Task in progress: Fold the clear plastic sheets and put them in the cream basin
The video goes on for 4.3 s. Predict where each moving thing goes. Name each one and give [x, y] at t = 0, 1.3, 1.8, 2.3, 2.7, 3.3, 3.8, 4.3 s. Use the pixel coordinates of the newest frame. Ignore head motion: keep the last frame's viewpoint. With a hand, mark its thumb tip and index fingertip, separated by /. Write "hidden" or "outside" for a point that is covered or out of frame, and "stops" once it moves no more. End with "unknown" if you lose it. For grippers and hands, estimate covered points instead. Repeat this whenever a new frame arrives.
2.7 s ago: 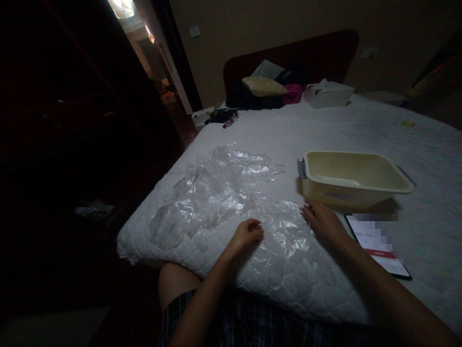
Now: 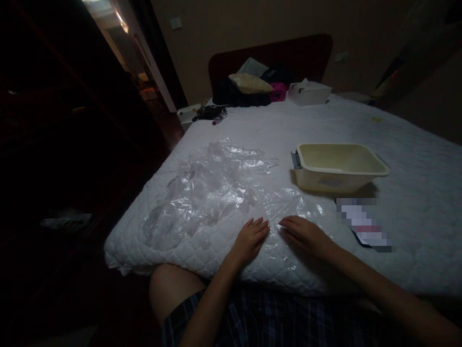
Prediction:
left hand: [265, 237]/[273, 230] [264, 234]/[267, 230] [266, 232]/[266, 231] [267, 233]/[268, 230] [268, 234]/[270, 230] [273, 240]/[278, 235] [276, 244]/[281, 238] [273, 243]/[279, 235]
right hand: [287, 231]/[279, 227] [276, 233]/[276, 237] [284, 223]/[282, 224] [284, 226]/[279, 229] [288, 222]/[284, 218] [289, 230]/[284, 231] [303, 242]/[289, 234] [293, 260]/[278, 255]

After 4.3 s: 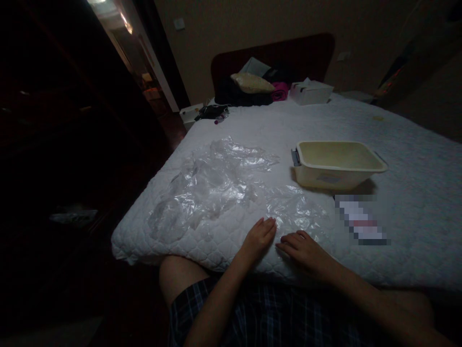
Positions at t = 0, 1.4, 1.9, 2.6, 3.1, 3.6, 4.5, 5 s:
left hand: [272, 236]/[278, 228] [273, 236]/[278, 231] [273, 236]/[278, 232] [274, 236]/[277, 232] [274, 236]/[278, 233] [284, 240]/[288, 234] stops
right hand: [291, 252]/[277, 247] [285, 209]/[281, 206] [283, 210]/[281, 210] [281, 218]/[277, 219] [288, 217]/[283, 217] [317, 249]/[304, 243] [308, 237]/[299, 234] [304, 229]/[298, 219]

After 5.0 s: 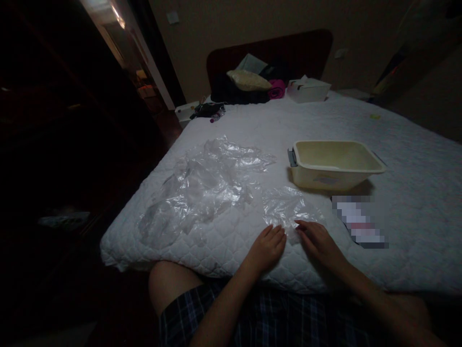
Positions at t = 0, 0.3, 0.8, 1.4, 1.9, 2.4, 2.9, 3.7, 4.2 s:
right hand: [300, 233]/[294, 222] [300, 233]/[296, 222] [312, 256]/[300, 248] [314, 257]/[300, 251] [307, 246]/[296, 239] [312, 254]/[296, 249] [313, 254]/[297, 246] [298, 226]/[297, 217] [294, 223]/[293, 220]

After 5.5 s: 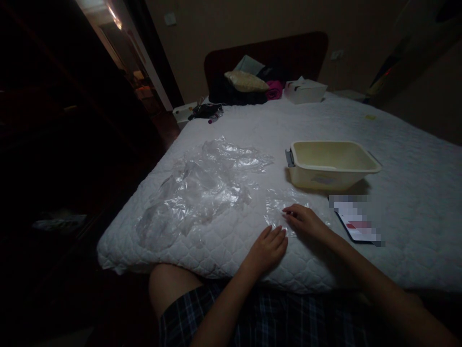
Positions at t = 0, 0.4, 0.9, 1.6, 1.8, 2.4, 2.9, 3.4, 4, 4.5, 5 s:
left hand: [282, 247]/[287, 241] [296, 248]/[299, 240] [296, 247]/[300, 239] [298, 249]/[301, 239] [298, 248]/[302, 238] [297, 247]/[301, 238] [296, 247]/[302, 238] [312, 246]/[313, 231] stops
right hand: [287, 214]/[282, 213] [324, 239]/[313, 233] [325, 242]/[312, 235] [308, 229]/[304, 219] [307, 229]/[305, 220] [307, 231]/[300, 227] [324, 240]/[319, 234] [342, 239]/[342, 234] [323, 224]/[320, 219] [316, 224]/[308, 219] [313, 214]/[308, 211]

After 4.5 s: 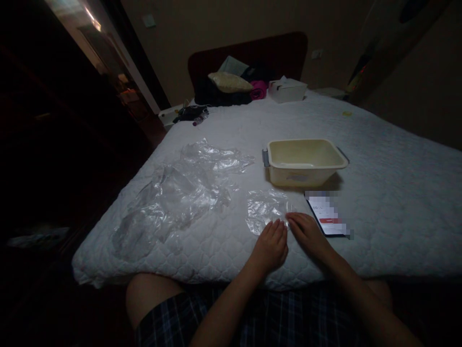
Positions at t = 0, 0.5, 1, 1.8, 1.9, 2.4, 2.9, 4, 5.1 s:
clear plastic sheet: [270, 213] [270, 211] [270, 211] [265, 217] [263, 219] stops
left hand: [287, 246]/[288, 229] [287, 246]/[289, 230] [280, 244]/[284, 230] [244, 207]/[245, 211] [242, 206]/[242, 212] [244, 205]/[243, 208] [243, 206]/[243, 208] [240, 210]/[243, 209] [241, 209]/[240, 205]
right hand: [290, 222]/[284, 217] [288, 212]/[284, 209] [293, 208]/[290, 205] unknown

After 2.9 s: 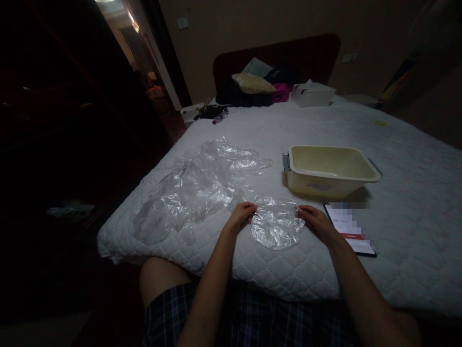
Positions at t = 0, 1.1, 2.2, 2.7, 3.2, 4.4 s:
clear plastic sheet: [277, 224] [276, 229] [277, 227] [276, 227] [275, 228] [275, 233]
left hand: [258, 208]/[258, 209] [255, 212]/[257, 210] [256, 211]/[255, 206] [251, 215]/[248, 224] [256, 222]/[254, 221] [253, 227]/[255, 225]

